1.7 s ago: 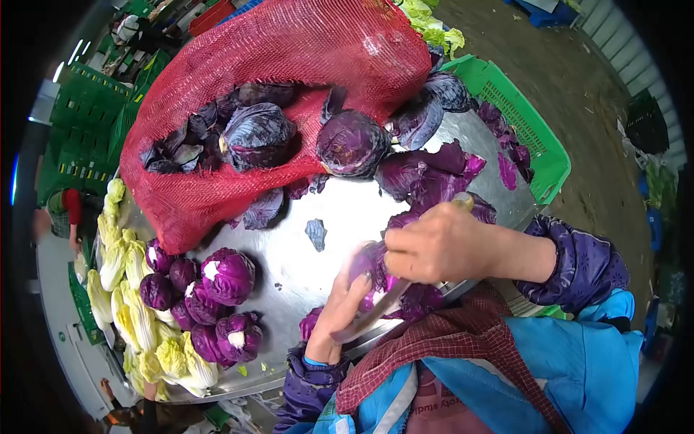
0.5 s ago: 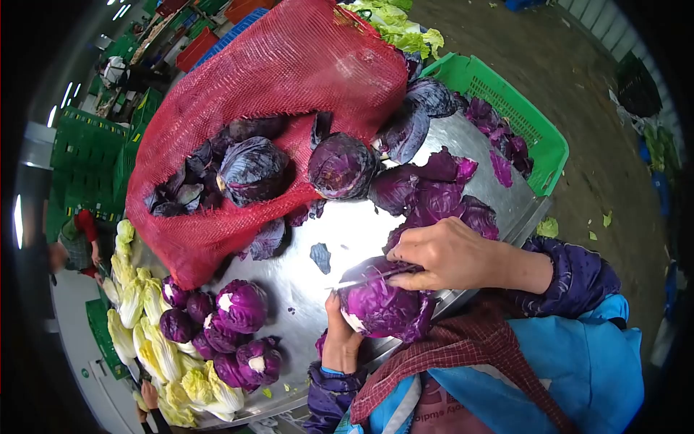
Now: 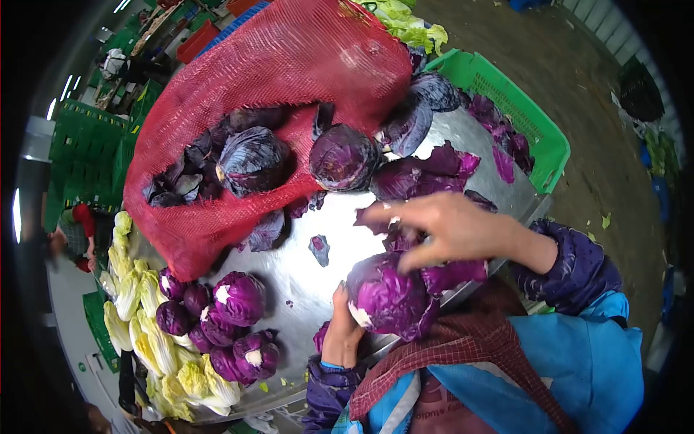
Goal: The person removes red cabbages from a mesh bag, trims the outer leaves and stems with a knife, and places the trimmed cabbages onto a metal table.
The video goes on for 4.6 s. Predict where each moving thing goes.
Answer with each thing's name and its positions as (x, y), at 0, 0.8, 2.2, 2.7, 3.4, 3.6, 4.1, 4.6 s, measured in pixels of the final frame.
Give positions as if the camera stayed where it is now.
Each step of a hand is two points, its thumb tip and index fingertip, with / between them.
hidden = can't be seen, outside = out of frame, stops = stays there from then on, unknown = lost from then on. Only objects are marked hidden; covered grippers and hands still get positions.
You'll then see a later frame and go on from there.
curved knife: (379, 231) (381, 175) (393, 215) (380, 233) (374, 151) (386, 222) (372, 229) (391, 195)
red cabbage: (387, 294) (395, 300) (192, 272) (173, 285) stops
red cabbage: (344, 158) (344, 158) (344, 158) (344, 158) (333, 178) (327, 235) (359, 228) (369, 223)
left hand: (336, 276)/(364, 264) (358, 287)/(374, 265) (159, 300)/(171, 269) (161, 241)/(140, 249) (317, 184)/(300, 173) (335, 246)/(288, 207) (379, 249)/(326, 218) (386, 244)/(340, 205)
right hand: (401, 258)/(388, 235) (389, 216)/(399, 223) (398, 250)/(393, 249) (382, 264)/(383, 262) (366, 166)/(370, 163) (381, 237)/(373, 240) (412, 244)/(394, 225) (413, 204)/(407, 188)

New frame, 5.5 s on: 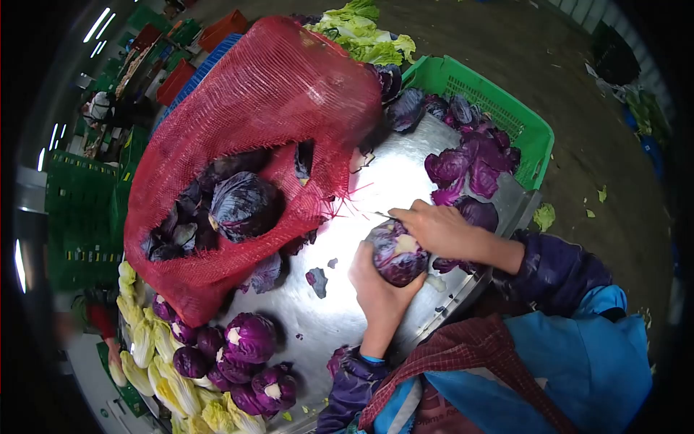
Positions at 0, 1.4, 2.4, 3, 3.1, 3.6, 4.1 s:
curved knife: (390, 216) hidden (370, 229) (408, 189) (397, 207) (378, 234) (369, 239)
red cabbage: (397, 253) (377, 252) (386, 257) (389, 270) (382, 270) (370, 272) (365, 258)
left hand: (421, 271)/(370, 242) (400, 270)/(348, 238) (414, 269)/(356, 248) (405, 295)/(351, 258) (398, 301)/(346, 267) (384, 290)/(331, 256) (387, 271)/(332, 248)
right hand: (407, 226)/(394, 213) (377, 224)/(344, 224) (398, 243)/(386, 225) (416, 218)/(417, 210) (415, 231)/(416, 221) (395, 262)/(385, 235) (397, 255)/(374, 239)

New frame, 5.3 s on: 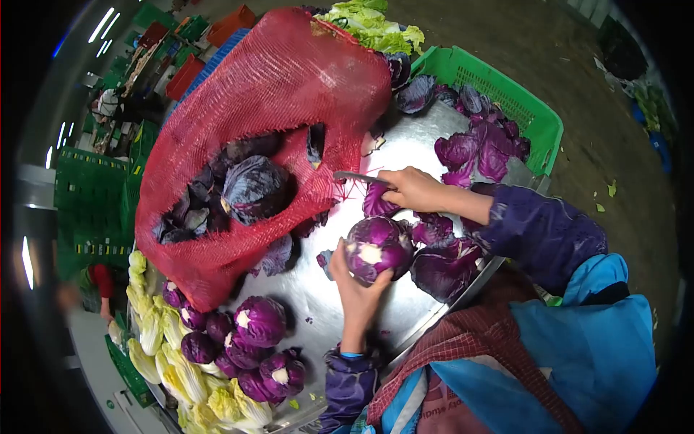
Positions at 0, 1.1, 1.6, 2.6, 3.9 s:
curved knife: (365, 179) (354, 243) (355, 236) (360, 203) (363, 256)
red cabbage: (378, 250) (374, 252) (378, 252) (385, 263) (377, 292)
small purple cabbage leaf: (380, 200) (413, 172) stops
left hand: (384, 271)/(338, 241) (398, 256)/(346, 243) (403, 255)/(350, 245) (405, 272)/(350, 264) (392, 304)/(348, 288)
right hand: (389, 198)/(383, 186) (389, 239)/(365, 231) (378, 234)/(374, 224) (382, 219)/(382, 198) (378, 258)/(376, 247)

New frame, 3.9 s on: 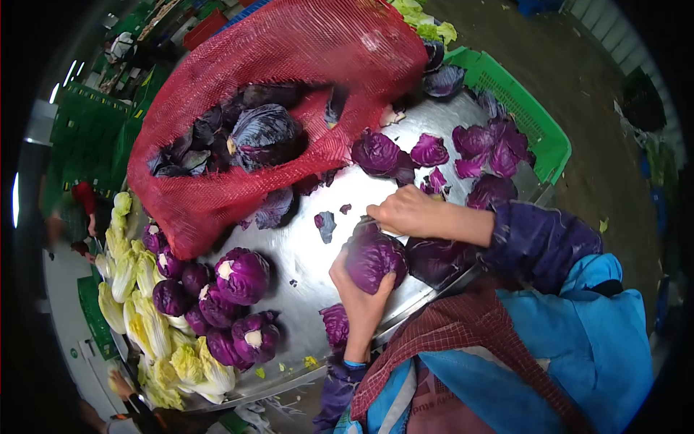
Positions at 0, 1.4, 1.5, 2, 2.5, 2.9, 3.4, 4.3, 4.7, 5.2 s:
curved knife: (367, 220) (326, 243) (336, 226) (366, 247) (389, 181) (348, 217) (374, 182) (330, 229) (355, 198) (344, 206)
red cabbage: (375, 260) (368, 275) (368, 273) (364, 270) (358, 279) (356, 288) (355, 279) (333, 284) (221, 265) (156, 234)
left hand: (389, 275)/(345, 251) (376, 291)/(339, 255) (378, 293)/(339, 256) (371, 282)/(335, 259) (353, 302)/(326, 271) (367, 297)/(326, 272) (369, 300)/(322, 267) (368, 286)/(369, 262) (169, 290)/(189, 257) (185, 190)/(184, 185)
right hand: (381, 226)/(382, 214) (350, 251)/(355, 234) (348, 237)/(353, 224) (392, 267)/(401, 248) (404, 210)/(409, 210) (369, 247)/(375, 233) (392, 212)/(390, 191) (361, 279)/(342, 231) (364, 241)/(364, 237) (359, 233)/(358, 226)

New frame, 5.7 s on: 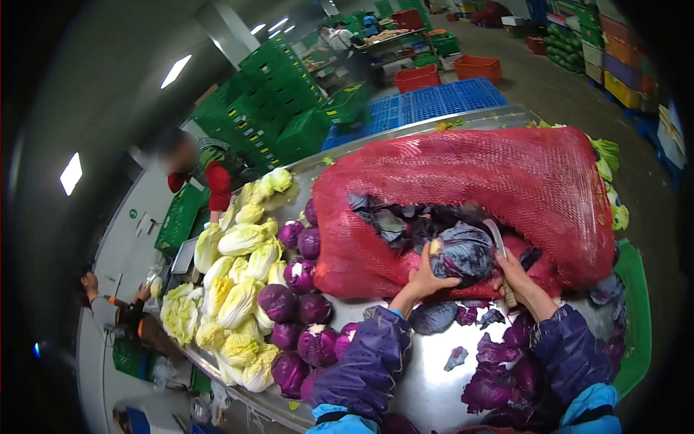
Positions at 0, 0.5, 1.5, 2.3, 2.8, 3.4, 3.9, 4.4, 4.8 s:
curved knife: (498, 241) (510, 304) (500, 372) (514, 362) hidden hidden (493, 333) (490, 371) (486, 356)
red cabbage with bluish outer leaves: (462, 254) (463, 312) (489, 373) (458, 385) (444, 382) (470, 384) (480, 388) (479, 385) (477, 381)
cabbage stem end with leaves: hidden hidden hidden (504, 374) (528, 360) (605, 313) stops
left hand: (457, 283)/(423, 241) (457, 350)/(422, 297) (490, 390)/(474, 349) (441, 413)/(431, 364) (441, 390)/(420, 356) (471, 400)/(451, 363) (480, 403)/(462, 373) (485, 399)/(464, 366) (483, 394)/(462, 363)
right hand: (497, 253)/(494, 248) (499, 327)/(501, 309) (519, 398)/(523, 384) (517, 390)/(520, 383) (551, 385)/(558, 377) (503, 398)/(500, 375) (500, 343)/(506, 335) (496, 402)/(498, 377) (492, 373)/(497, 352)

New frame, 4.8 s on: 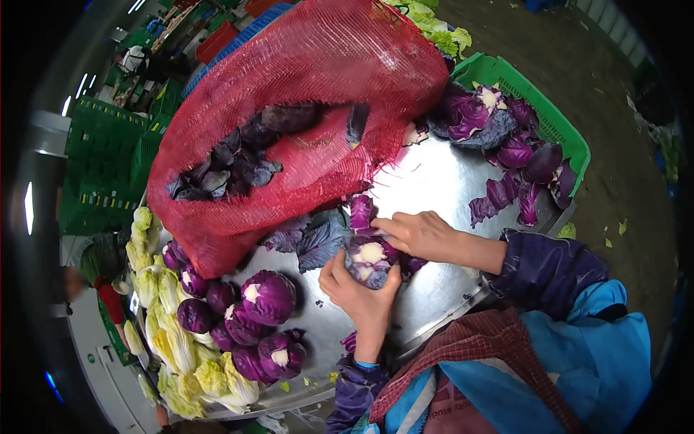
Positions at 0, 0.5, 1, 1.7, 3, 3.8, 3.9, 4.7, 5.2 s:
curved knife: (367, 230) (356, 248) (343, 269) (332, 236) (380, 225) hidden hidden (334, 270) (336, 247)
red cabbage with bluish outer leaves: (372, 259) (349, 284) (359, 283) (365, 275) (363, 285) (359, 292) (364, 296) (359, 284) (365, 277)
left hand: (393, 267)/(342, 252) (351, 299)/(303, 287) (375, 292)/(319, 276) (385, 284)/(328, 272) (387, 293)/(326, 289) (369, 322)/(328, 277) (369, 324)/(333, 277) (372, 291)/(325, 275) (369, 288)/(334, 261)
right hand: (389, 242)/(374, 220) (390, 279)/(380, 261) (390, 275)/(359, 261) (356, 244)/(354, 229) (393, 256)/(401, 243) (396, 233)/(395, 214) (375, 256)/(362, 231) (359, 264)/(338, 249) (361, 251)/(358, 234)

